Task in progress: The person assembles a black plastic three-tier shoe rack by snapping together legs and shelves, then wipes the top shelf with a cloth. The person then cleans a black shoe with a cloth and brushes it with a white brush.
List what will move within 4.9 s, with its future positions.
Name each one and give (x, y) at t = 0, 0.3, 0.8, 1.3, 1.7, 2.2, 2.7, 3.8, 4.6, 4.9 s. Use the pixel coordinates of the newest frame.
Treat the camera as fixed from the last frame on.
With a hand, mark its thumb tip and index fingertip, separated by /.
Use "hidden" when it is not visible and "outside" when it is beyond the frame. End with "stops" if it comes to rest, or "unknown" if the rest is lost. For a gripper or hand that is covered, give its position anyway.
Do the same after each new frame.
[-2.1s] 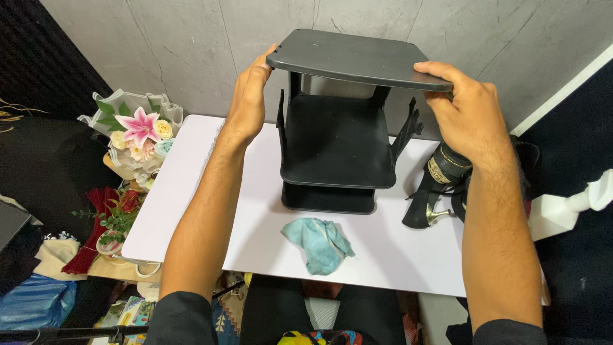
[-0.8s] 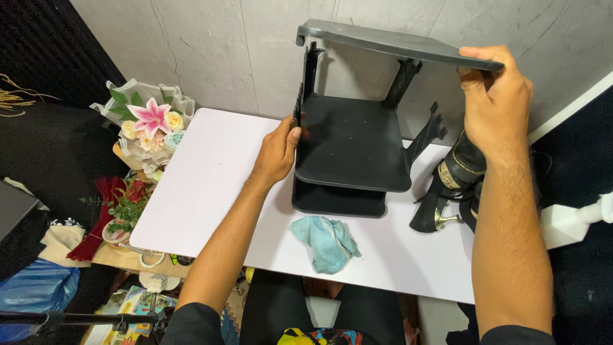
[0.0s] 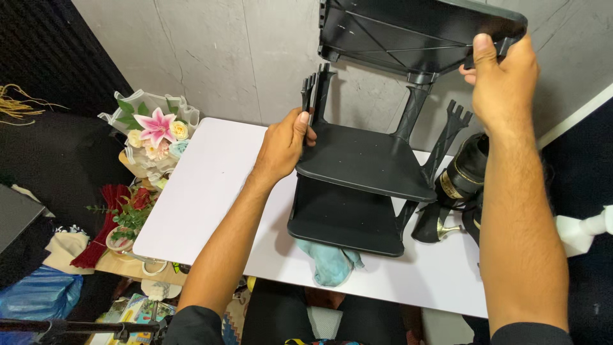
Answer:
black plastic shelf panel: (414, 34) (413, 32) (410, 34) (408, 43) (397, 48) (397, 49) (404, 53) (396, 62) stops
left hand: (305, 112)/(312, 116) (305, 107)/(312, 112) (304, 107)/(313, 113) (304, 104)/(312, 109) (302, 102)/(309, 106) (300, 100)/(308, 105) (303, 101)/(310, 108) stops
right hand: (479, 35)/(485, 37) (480, 29)/(485, 25) (474, 37)/(481, 30) (469, 43)/(475, 48) (460, 54)/(472, 58) (455, 54)/(468, 62) (459, 58)/(472, 68) (451, 71)/(466, 76) (447, 73)/(460, 79) (447, 76)/(458, 79)

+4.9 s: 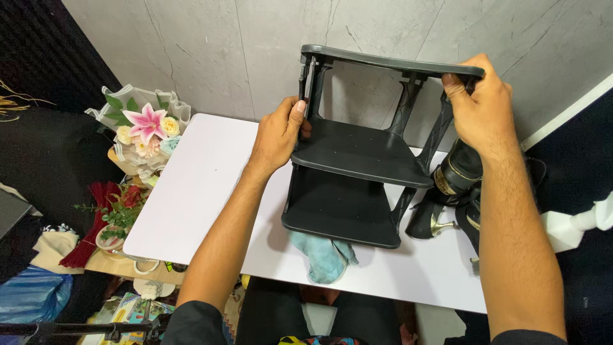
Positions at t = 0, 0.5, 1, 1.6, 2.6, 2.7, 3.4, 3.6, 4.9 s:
black plastic shelf panel: (390, 63) (390, 65) (388, 68) (390, 68) (389, 70) (389, 70) (390, 71) (391, 72) (387, 76)
left hand: (303, 103)/(306, 104) (302, 103)/(305, 105) (310, 83)/(298, 46) (306, 78)/(298, 34) (308, 79)/(302, 54) (305, 80)/(304, 54) (306, 83)/(306, 53) (305, 81)/(306, 58) (307, 85)/(303, 66)
right hand: (443, 75)/(453, 79) (441, 76)/(453, 80) (439, 80)/(450, 83) (436, 82)/(447, 82) (438, 86)/(450, 86) (437, 85)/(452, 86) (438, 84)/(451, 87) (440, 87)/(451, 87) (463, 99)/(445, 85)

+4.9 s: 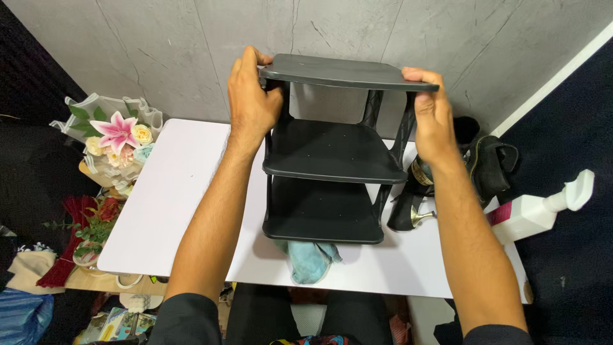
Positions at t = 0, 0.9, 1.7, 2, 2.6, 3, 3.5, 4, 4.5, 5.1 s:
black plastic shelf panel: (343, 72) (330, 85) (327, 94) (326, 99) (327, 103) (331, 87) stops
black plastic tiered shoe rack: (331, 150) (322, 158) (316, 158) stops
light blue cloth: (310, 260) (310, 260) (310, 260) (310, 260) (310, 260) (310, 260) (310, 260) (301, 251) (334, 170) (334, 63)
left hand: (274, 84)/(267, 65) (273, 88)/(259, 81) (287, 47)/(286, 29) (289, 59)/(284, 39) (291, 61)/(287, 39) (286, 71)/(279, 48) (293, 78)/(281, 51) (249, 89)/(259, 83) (267, 72)/(263, 56) (269, 79)/(268, 59)
right hand: (424, 89)/(408, 77) (381, 113)/(394, 98) (364, 64)/(365, 46) (358, 69)/(362, 50) (358, 72)/(363, 51) (355, 81)/(362, 65) (362, 79)/(363, 65) (306, 262)/(304, 229) (365, 195)/(353, 177) (347, 63)/(332, 44)

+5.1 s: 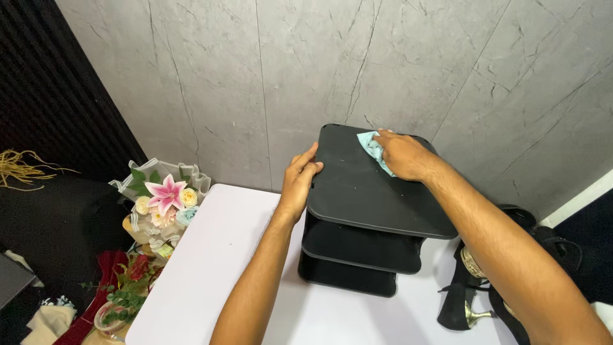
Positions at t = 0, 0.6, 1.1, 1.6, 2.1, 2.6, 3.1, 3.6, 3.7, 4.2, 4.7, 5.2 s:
black plastic shelf panel: (377, 177) (377, 177) (377, 177) (377, 177) (377, 177) (377, 177) (377, 177) (377, 177) (377, 177) (377, 177) (354, 172) (293, 160)
black plastic tiered shoe rack: (362, 242) (362, 242) (362, 242) (362, 242) (362, 242) (362, 242) (362, 242) (362, 242) (362, 242) (365, 245) (339, 240) (284, 226)
light blue cloth: (375, 149) (378, 212) (384, 145) (333, 184) (404, 172) (379, 185) (353, 163) (465, 301) (447, 307) (427, 341) stops
left hand: (319, 163)/(318, 144) (320, 163)/(319, 145) (319, 163)/(319, 145) (317, 161)/(317, 144) (319, 161)/(316, 144) (318, 164)/(325, 147) (318, 162)/(326, 144) (319, 161)/(326, 144) (312, 156)/(318, 143) (307, 219)/(305, 204) (290, 228)/(286, 202) (236, 219)/(233, 199)
right hand: (389, 151)/(375, 134) (391, 223)/(369, 192) (393, 144)/(376, 130) (363, 207)/(332, 185) (415, 182)/(399, 157) (388, 193)/(373, 175) (359, 179)/(346, 155) (474, 290)/(443, 273) (458, 304)/(438, 289) (419, 262)/(427, 239) (385, 252)/(405, 221) (331, 238)/(349, 206)

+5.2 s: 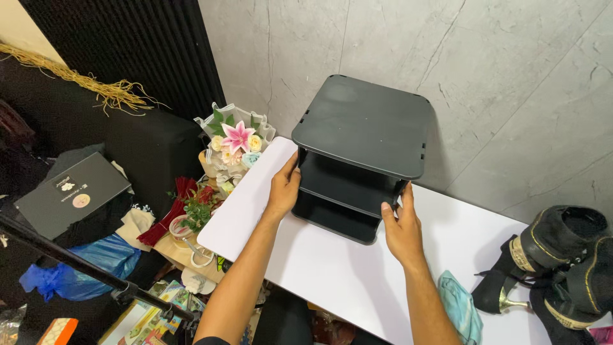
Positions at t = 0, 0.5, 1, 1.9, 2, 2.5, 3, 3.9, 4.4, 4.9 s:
black plastic shelf panel: (366, 123) (340, 113) (347, 120) stops
black plastic tiered shoe rack: (345, 183) (325, 172) (332, 177) stops
light blue cloth: (460, 307) (460, 307) (460, 307) (460, 307) (460, 307) (460, 307) (460, 307) (491, 310) (456, 268) (418, 250)
black loafer with yellow stitching: (562, 235) (562, 235) (562, 235) (562, 235) (562, 235) (562, 235) (572, 253) (534, 218) (425, 229) (421, 235)
left hand: (297, 172)/(297, 154) (275, 158)/(277, 142) (324, 192)/(310, 168) (384, 210)/(375, 195) (382, 212)/(373, 197) (419, 229)/(406, 206) (558, 267)/(550, 232) (512, 228)/(493, 219) (402, 232)/(392, 231) (396, 240)/(385, 242)
right hand: (386, 205)/(409, 179) (360, 194)/(383, 171) (385, 200)/(409, 179) (459, 263)/(488, 249) (456, 261)/(485, 245) (464, 259)/(492, 244) (482, 312)/(495, 299) (486, 319)/(498, 306) (457, 276)/(470, 267) (410, 270)/(410, 253)

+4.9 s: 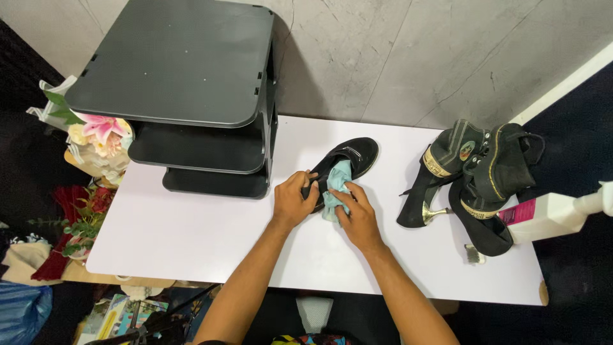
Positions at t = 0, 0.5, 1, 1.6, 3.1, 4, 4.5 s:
light blue cloth: (336, 188) (393, 136) (372, 163) (342, 194) (380, 202) (393, 178) (396, 185)
left hand: (315, 182)/(305, 188) (313, 180)/(302, 187) (314, 181)/(305, 186) (317, 182)/(307, 187) (318, 185)/(306, 187) (301, 174)/(293, 183) (298, 173)/(290, 183)
right hand: (337, 207)/(333, 190) (389, 154)/(397, 139) (375, 183)/(371, 161) (345, 211)/(343, 190) (389, 196)/(400, 187) (391, 184)/(399, 168) (395, 199)/(405, 185)

